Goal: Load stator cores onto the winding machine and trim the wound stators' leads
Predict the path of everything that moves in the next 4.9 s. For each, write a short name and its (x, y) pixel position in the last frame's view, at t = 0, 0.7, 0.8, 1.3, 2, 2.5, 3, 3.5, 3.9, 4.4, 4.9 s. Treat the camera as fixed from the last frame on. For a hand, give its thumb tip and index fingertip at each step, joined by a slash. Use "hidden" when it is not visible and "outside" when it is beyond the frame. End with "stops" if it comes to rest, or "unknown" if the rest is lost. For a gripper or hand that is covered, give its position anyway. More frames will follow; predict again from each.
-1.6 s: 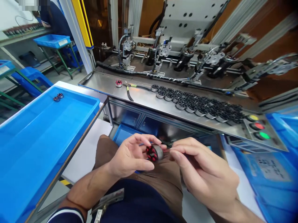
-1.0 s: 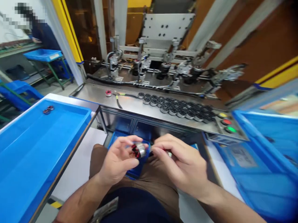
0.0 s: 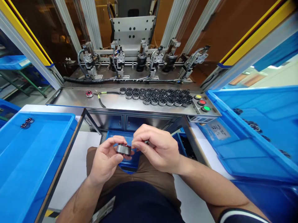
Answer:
wound stator with red coils: (123, 149) (118, 143) (119, 146) (125, 150) (125, 149) (124, 152) (122, 159) (91, 145) (84, 150) (91, 149) (117, 144)
green and black wire cutters: (101, 95) (101, 95) (101, 95) (101, 95) (101, 95) (101, 95) (101, 95) (101, 95) (102, 98) (123, 106) (137, 165)
left hand: (124, 156)/(124, 142) (121, 154)/(114, 143) (123, 157)/(117, 147) (128, 160)/(125, 141) (127, 159)/(126, 142) (125, 159)/(128, 146) (119, 167)/(124, 154) (90, 149)/(88, 139) (81, 151)/(80, 145) (94, 155)/(90, 141) (119, 150)/(117, 135)
right hand: (134, 143)/(133, 149) (130, 143)/(121, 154) (133, 141)/(118, 152) (131, 155)/(127, 144) (134, 149)/(138, 154) (146, 144)/(149, 141) (134, 149)/(136, 152) (97, 104)/(101, 91) (103, 104)/(104, 98) (125, 110)/(118, 107) (136, 179)/(129, 153)

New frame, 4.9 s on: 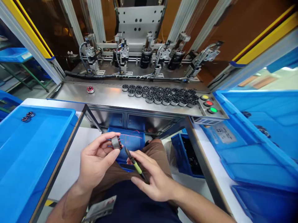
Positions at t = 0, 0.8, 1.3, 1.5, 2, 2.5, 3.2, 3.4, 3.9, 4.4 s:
wound stator with red coils: (116, 143) (114, 146) (113, 149) (113, 150) (115, 152) (115, 149) (116, 151) stops
green and black wire cutters: (136, 165) (134, 164) (132, 166) (132, 167) (132, 165) (135, 159) (143, 173) (141, 173) (139, 171) (138, 171)
left hand: (119, 149)/(117, 134) (114, 152)/(112, 139) (112, 152)/(113, 146) (112, 153)/(114, 147) (113, 158)/(116, 151) (114, 158)/(113, 146) (115, 157)/(118, 148) (113, 156)/(116, 149) (113, 159)/(110, 158) (113, 159)/(109, 162)
right hand: (134, 179)/(128, 152) (135, 173)/(126, 154) (134, 175)/(124, 154) (136, 175)/(124, 155) (136, 175)/(124, 152) (137, 168)/(127, 148) (152, 190)/(134, 162) (152, 191)/(131, 162) (150, 192)/(128, 163) (144, 189)/(125, 163)

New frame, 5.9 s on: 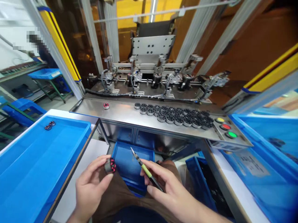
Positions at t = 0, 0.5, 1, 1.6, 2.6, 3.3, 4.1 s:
wound stator with red coils: (110, 165) (44, 155) (43, 137) (44, 131) stops
wound stator with red coils: (106, 106) (106, 106) (106, 106) (106, 106) (104, 117) (136, 172) (135, 166)
green and black wire cutters: (145, 168) (119, 111) (118, 113) (116, 109) (115, 109) (122, 111) (122, 111)
left hand: (109, 172)/(105, 161) (47, 153)/(40, 150) (46, 133)/(41, 134) (93, 111)/(91, 105) (108, 122)/(101, 107) (140, 182)/(130, 156) (140, 177)/(130, 149)
right hand: (148, 182)/(138, 158) (120, 116)/(120, 111) (118, 115)/(120, 111) (116, 112)/(118, 109) (114, 111)/(115, 108) (167, 198)/(168, 199) (148, 207)/(143, 198)

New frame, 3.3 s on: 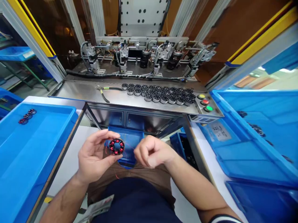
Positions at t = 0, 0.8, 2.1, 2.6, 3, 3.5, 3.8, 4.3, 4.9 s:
left hand: (121, 155)/(107, 131) (122, 152)/(110, 127) (121, 154)/(120, 134) (126, 153)/(120, 136) (122, 154)/(117, 139) (121, 153)/(116, 138) (121, 152)/(115, 137) (122, 155)/(118, 140) (120, 154)/(117, 139)
right hand: (143, 165)/(145, 166) (127, 174)/(124, 169) (132, 144)/(136, 150) (129, 150)/(132, 150) (130, 140)/(131, 146) (127, 137)/(127, 141) (125, 147)/(126, 150) (128, 147)/(128, 151) (127, 155)/(124, 156)

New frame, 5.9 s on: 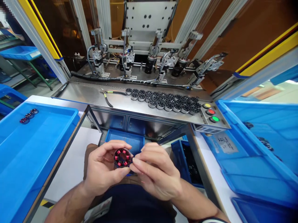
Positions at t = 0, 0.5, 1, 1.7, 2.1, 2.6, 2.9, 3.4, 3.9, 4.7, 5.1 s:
wound stator with red coils: (122, 158) (121, 155) (121, 150) (122, 153) (123, 151) (124, 152) (124, 155) (123, 150) (122, 160) (117, 154) (117, 159)
left hand: (131, 170)/(125, 147) (130, 166)/(119, 146) (115, 158)/(123, 145) (116, 159)/(127, 154) (121, 168)/(117, 155) (121, 152)/(129, 152) (122, 160)/(126, 150) (123, 159)/(122, 147) (118, 146)/(132, 166) (117, 152)/(127, 153) (107, 144)/(125, 151)
right hand: (136, 167)/(131, 163) (133, 156)/(130, 160) (133, 152)/(129, 156) (132, 154)/(130, 157) (134, 147)/(133, 152) (135, 158)/(131, 158) (132, 165)/(141, 136) (134, 154)/(130, 156) (132, 158)/(129, 162) (129, 153)/(126, 159) (128, 155)/(127, 160)

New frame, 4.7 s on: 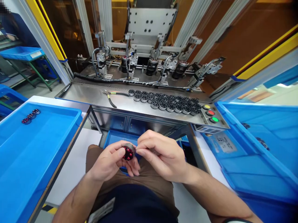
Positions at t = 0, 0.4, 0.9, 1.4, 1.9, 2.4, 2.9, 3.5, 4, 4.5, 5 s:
wound stator with red coils: (128, 152) (128, 156) (130, 148) (128, 141) (128, 144) (134, 149) (132, 147) (135, 153) (130, 154) (112, 154) (91, 144)
left hand: (126, 150)/(136, 152) (117, 142)/(134, 149) (132, 159)/(123, 139) (130, 152)/(126, 138) (130, 157)/(127, 144) (134, 160)/(132, 140) (133, 158)/(133, 140) (131, 158)/(142, 147) (129, 161)/(137, 151) (113, 161)/(113, 149) (95, 150)/(90, 137)
right hand: (140, 150)/(138, 155) (140, 152)/(138, 157) (143, 143)/(143, 149) (137, 146)/(139, 155) (143, 142)/(127, 153) (136, 155)/(138, 143) (143, 149)/(144, 154) (144, 159)/(147, 159) (147, 164)/(148, 155) (129, 136)/(133, 138) (108, 105)/(111, 95)

